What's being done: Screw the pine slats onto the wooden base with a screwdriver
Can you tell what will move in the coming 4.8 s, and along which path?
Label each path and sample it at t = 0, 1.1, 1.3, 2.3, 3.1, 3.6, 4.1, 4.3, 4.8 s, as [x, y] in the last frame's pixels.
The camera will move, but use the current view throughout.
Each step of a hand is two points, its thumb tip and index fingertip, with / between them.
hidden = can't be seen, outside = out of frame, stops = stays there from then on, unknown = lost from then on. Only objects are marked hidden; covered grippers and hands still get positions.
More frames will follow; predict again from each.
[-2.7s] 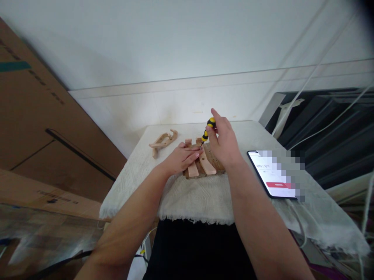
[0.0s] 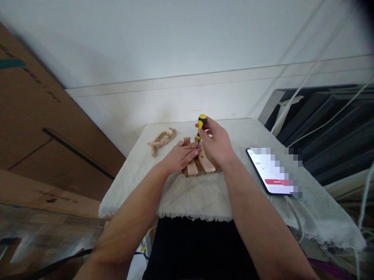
right hand: [200, 130]/[196, 122] [194, 133]/[195, 129] [196, 132]/[196, 129] [202, 131]/[202, 129] [202, 130]/[201, 126] [201, 131]/[203, 127] [199, 131]/[204, 128] [199, 131]/[203, 128] [201, 130]/[201, 127]

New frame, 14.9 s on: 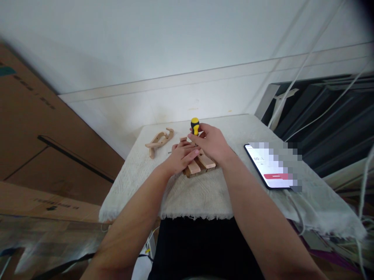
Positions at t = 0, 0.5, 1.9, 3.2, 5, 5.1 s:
yellow and black screwdriver: [195, 129] [193, 131] [181, 142] [193, 135] [199, 128] [200, 128]
left hand: [199, 151]/[203, 151] [198, 151]/[203, 151] [199, 150]/[199, 159] [198, 151]/[200, 157] [199, 151]/[204, 150] unknown
right hand: [190, 135]/[190, 134] [193, 139]/[192, 137] [191, 140]/[184, 134] [190, 143]/[194, 136] [194, 131]/[196, 129] [195, 131]/[196, 129]

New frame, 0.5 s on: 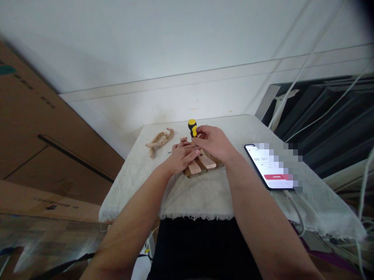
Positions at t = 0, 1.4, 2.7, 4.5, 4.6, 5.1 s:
yellow and black screwdriver: [193, 131] [181, 142] [193, 135] [200, 128] stops
left hand: [199, 151]/[204, 151] [200, 150]/[199, 159] [199, 151]/[200, 157] [199, 151]/[205, 151] unknown
right hand: [194, 139]/[193, 138] [192, 140]/[185, 134] [191, 143]/[194, 136] [195, 132]/[197, 129] stops

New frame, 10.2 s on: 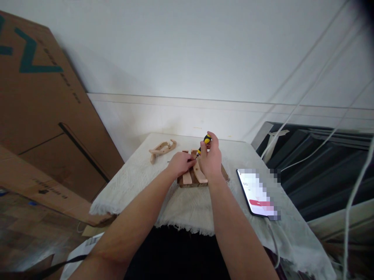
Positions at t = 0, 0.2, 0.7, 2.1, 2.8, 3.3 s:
yellow and black screwdriver: [203, 145] [201, 145] [199, 145] [195, 147] stops
right hand: [203, 142]/[207, 133] [200, 143]/[201, 133] [194, 139]/[199, 137] [193, 141]/[192, 142] [193, 137]/[193, 139] [191, 138]/[197, 143]

